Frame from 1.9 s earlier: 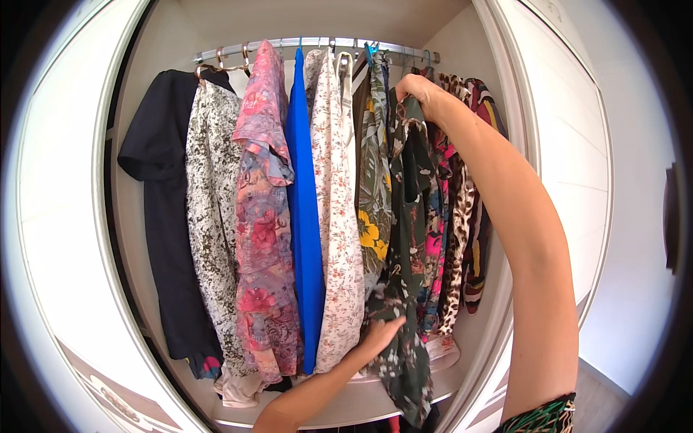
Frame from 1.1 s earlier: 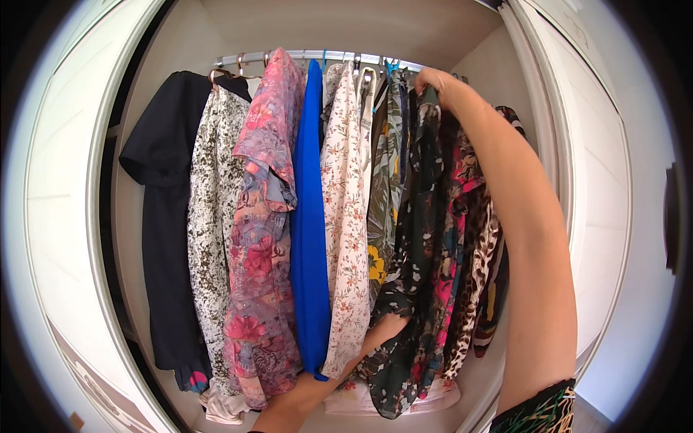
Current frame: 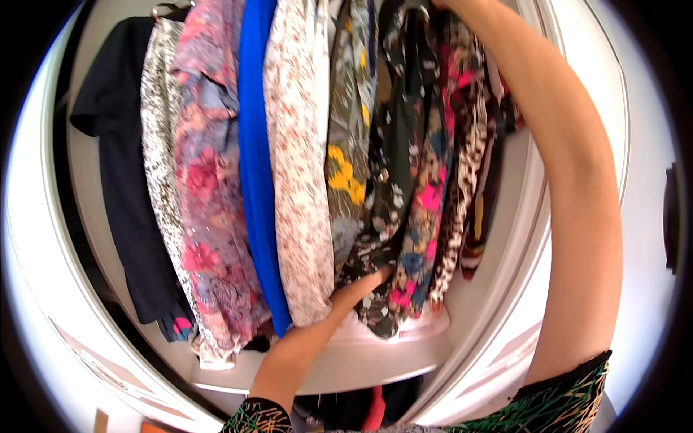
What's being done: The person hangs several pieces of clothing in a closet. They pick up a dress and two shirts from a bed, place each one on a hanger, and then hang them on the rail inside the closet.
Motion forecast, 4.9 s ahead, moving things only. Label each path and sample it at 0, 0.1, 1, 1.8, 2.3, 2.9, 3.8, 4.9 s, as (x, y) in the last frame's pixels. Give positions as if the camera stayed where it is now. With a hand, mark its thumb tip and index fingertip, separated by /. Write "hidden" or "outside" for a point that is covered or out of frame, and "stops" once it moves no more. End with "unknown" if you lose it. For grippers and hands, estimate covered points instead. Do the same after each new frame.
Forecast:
dark green floral dress on hanger: (395, 168) (374, 187) (368, 200) (355, 218) (332, 218) (356, 179) (378, 94) hidden
left hand: (375, 271)/(378, 262) (370, 273)/(372, 263) (385, 233)/(387, 223) (344, 301)/(346, 287) (286, 300)/(285, 287) (298, 328)/(297, 316) (318, 339)/(319, 328) (302, 328)/(302, 310)
right hand: (392, 22)/(391, 22) (385, 13)/(384, 15) (392, 235)/(396, 225) (326, 243)/(328, 232) (336, 232)/(337, 233) (324, 282)/(341, 266) (356, 326)/(367, 298) outside

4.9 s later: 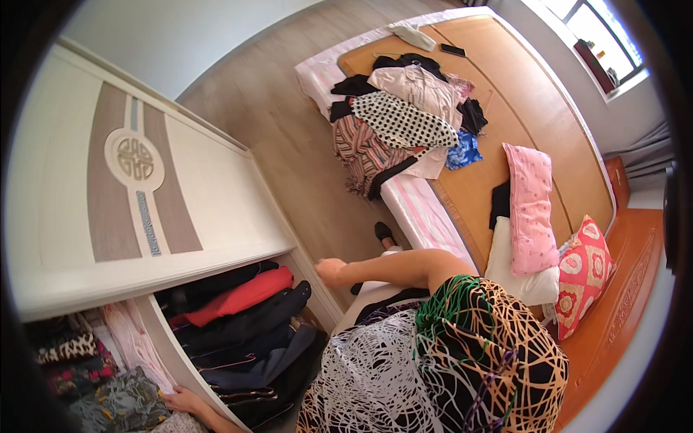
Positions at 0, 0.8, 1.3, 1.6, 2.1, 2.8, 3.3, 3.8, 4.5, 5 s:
rust dress with striped skirt on hanger: (363, 152) (363, 152) (363, 152) (363, 152) (363, 152) (388, 118) (391, 111) (395, 107) (337, 62) (225, 50)
polka dot shirt on blue hanger: (403, 121) (403, 121) (403, 121) (403, 121) (397, 117) (399, 86) (409, 89) (417, 99) (408, 86) (408, 86)
left hand: (172, 389)/(159, 393) (276, 276)/(273, 267) (326, 223)/(324, 218) (337, 204)/(336, 201) (351, 198)/(351, 195) (367, 136)/(368, 124) (389, 100)/(387, 82) (395, 104)/(389, 102) (266, 33)/(256, 43) unknown
right hand: (328, 280)/(323, 276) (417, 214)/(418, 216) (422, 208)/(421, 206) (413, 178)/(412, 168) (409, 151)/(408, 146) (423, 103)/(427, 104) (428, 106)/(436, 115) (450, 99)/(458, 106) (403, 60)/(397, 54) (307, 152)/(291, 133)

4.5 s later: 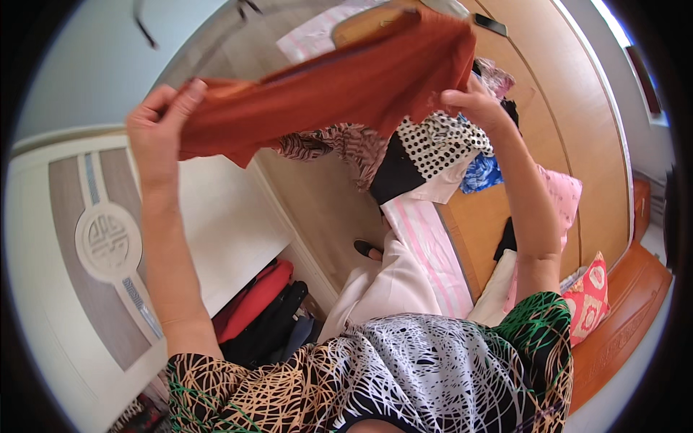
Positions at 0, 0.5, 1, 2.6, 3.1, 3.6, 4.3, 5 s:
rust dress with striped skirt on hanger: (336, 108) (167, 76) (162, 136) (110, 312) (116, 321) (130, 358) outside hidden
right hand: (443, 93)/(429, 67) (301, 218)/(277, 184) (290, 188)/(288, 164) unknown

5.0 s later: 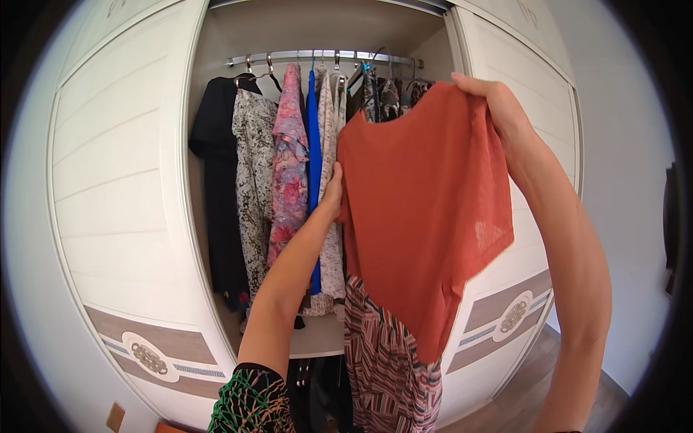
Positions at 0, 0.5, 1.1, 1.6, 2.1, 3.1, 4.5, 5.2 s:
rust dress with striped skirt on hanger: (412, 260) (380, 221) (380, 204) (377, 204) (373, 246) (366, 285) (334, 216) (339, 119)
left hand: (336, 161)/(355, 166) (322, 143)/(327, 140) (385, 257)/(368, 225) (375, 259)/(359, 235) (376, 312)/(362, 296) (379, 313)/(374, 309) (345, 301)/(343, 297) (353, 295)/(360, 280)
right hand: (456, 76)/(445, 93) (378, 58)/(376, 66) (373, 55)/(374, 61) (360, 67)/(363, 71) (353, 158)/(365, 143) (345, 341)/(378, 318) (327, 295)/(320, 291) (395, 296)/(397, 285)

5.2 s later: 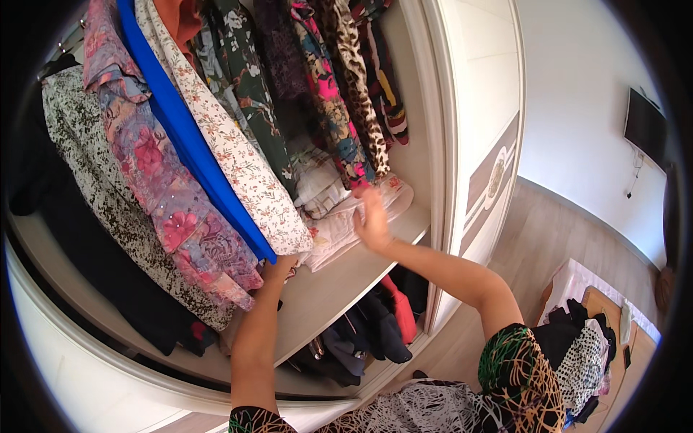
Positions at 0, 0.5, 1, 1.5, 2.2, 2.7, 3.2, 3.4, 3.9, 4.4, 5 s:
rust dress with striped skirt on hanger: (182, 27) (226, 57) (226, 57) (226, 57) (226, 57) hidden hidden hidden hidden hidden hidden
polka dot shirt on blue hanger: (581, 366) (581, 366) (581, 366) (581, 366) (581, 366) (581, 366) (581, 366) (581, 366) (616, 346) (604, 353) (610, 349)
left hand: (305, 232)/(302, 209) (369, 261)/(379, 252) (281, 230)/(240, 196) (269, 239)/(248, 205) (290, 283)/(262, 266) (424, 319)/(432, 299) (481, 354)/(497, 337) (499, 372)/(515, 357) (527, 384)/(538, 377) (521, 386)/(531, 377) (525, 390)/(535, 383)
right hand: (360, 211)/(356, 197) (359, 176)/(368, 152) (308, 196)/(315, 154) (317, 201)/(322, 182) (359, 284)/(360, 274) (453, 349)/(450, 352) (494, 398)/(492, 400) (516, 407)/(513, 407) (563, 403)/(570, 399) (581, 391)/(586, 396) (574, 405)/(574, 406)

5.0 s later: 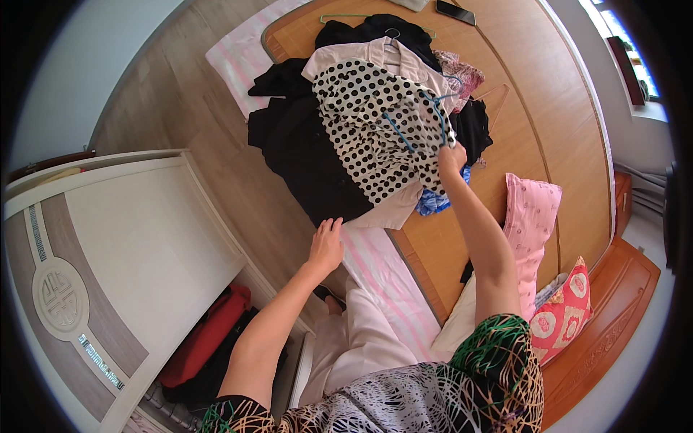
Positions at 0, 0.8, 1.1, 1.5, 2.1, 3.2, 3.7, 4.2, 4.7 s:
polka dot shirt on blue hanger: (379, 128) (414, 168) (420, 166) (411, 169) (405, 175) (430, 178) stops
left hand: (338, 241)/(340, 218) (362, 202)/(369, 182) (350, 196)/(355, 182) (321, 186)/(325, 180) (316, 188)/(320, 181) (413, 184)/(409, 182) (421, 181)/(417, 182) (422, 191)/(419, 190) (418, 194)/(418, 190)
right hand: (446, 148)/(448, 144) (453, 223)/(456, 226) (442, 220)/(449, 209) (416, 205)/(415, 203) (401, 216)/(409, 202) (428, 202)/(420, 198) (424, 204)/(420, 201) (425, 199)/(421, 199) (420, 198)/(417, 198)

